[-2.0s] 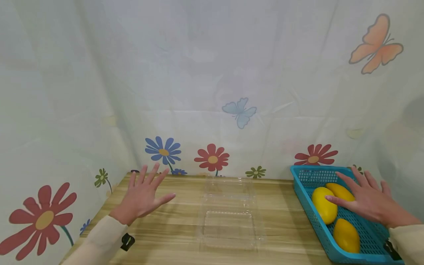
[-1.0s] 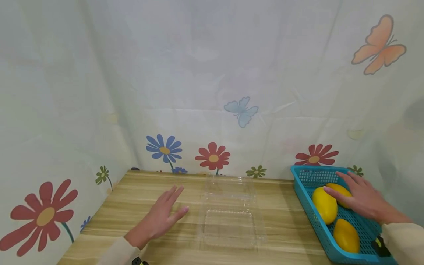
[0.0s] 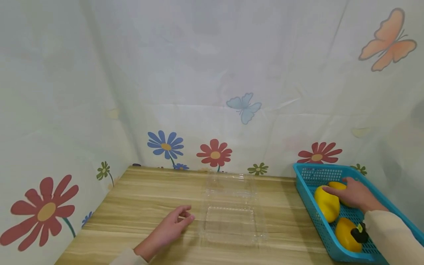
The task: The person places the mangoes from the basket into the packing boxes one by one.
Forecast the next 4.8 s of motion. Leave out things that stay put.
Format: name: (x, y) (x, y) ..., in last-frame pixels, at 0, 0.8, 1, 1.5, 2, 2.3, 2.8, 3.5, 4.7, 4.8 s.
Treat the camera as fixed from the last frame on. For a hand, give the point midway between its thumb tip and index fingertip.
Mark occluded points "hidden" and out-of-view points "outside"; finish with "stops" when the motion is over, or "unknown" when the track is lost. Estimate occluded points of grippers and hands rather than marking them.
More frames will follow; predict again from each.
large bright yellow mango: (327, 203) (327, 203) (327, 203) (327, 203) (327, 203) (327, 203) (326, 202) (324, 201) (330, 196) (330, 194)
left hand: (190, 209) (196, 222) stops
right hand: (328, 182) (328, 188) (326, 191) (328, 193) (326, 194) (322, 195) (319, 194) (317, 194) (323, 189) (322, 187)

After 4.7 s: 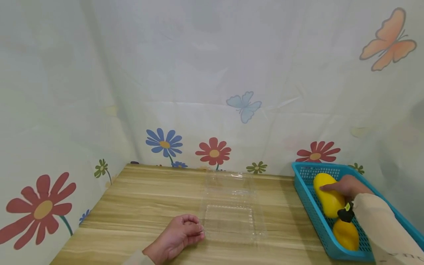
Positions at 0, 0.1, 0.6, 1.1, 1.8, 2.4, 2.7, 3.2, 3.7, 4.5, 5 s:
large bright yellow mango: (329, 195) (329, 193) (325, 185) (320, 183) (308, 182) (294, 184) (289, 185) (280, 187) (268, 190) (251, 191) (241, 192)
right hand: (321, 188) (320, 186) (318, 178) (310, 173) (295, 174) (281, 177) (277, 178) (268, 180) (256, 185) (240, 188) (230, 190)

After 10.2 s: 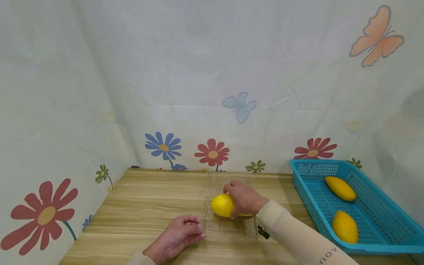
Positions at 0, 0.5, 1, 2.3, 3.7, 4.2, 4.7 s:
right hand: (224, 204) (226, 199) (238, 192) (285, 182) (327, 202) unknown

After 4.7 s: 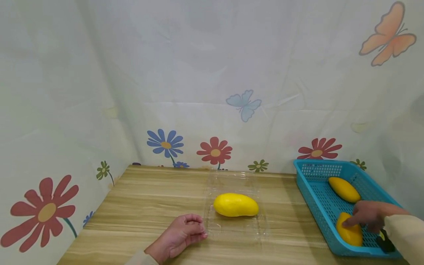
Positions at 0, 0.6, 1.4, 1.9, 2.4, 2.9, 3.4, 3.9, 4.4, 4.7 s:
orange-yellow mango: (349, 230) (347, 229) (345, 228) (347, 222) (345, 213) (344, 204) (339, 200) (322, 195) (302, 194) (293, 196)

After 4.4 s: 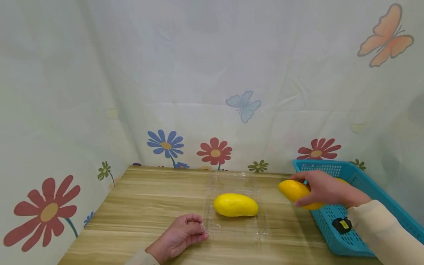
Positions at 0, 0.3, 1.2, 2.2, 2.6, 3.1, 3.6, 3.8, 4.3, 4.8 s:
orange-yellow mango: (301, 194) (291, 196) (262, 205) (234, 217) (229, 220) (224, 220) (223, 221) (224, 222) (224, 226) (224, 226)
right hand: (284, 193) (275, 195) (248, 205) (224, 215) (218, 218) (214, 218) (212, 220) (213, 220) stops

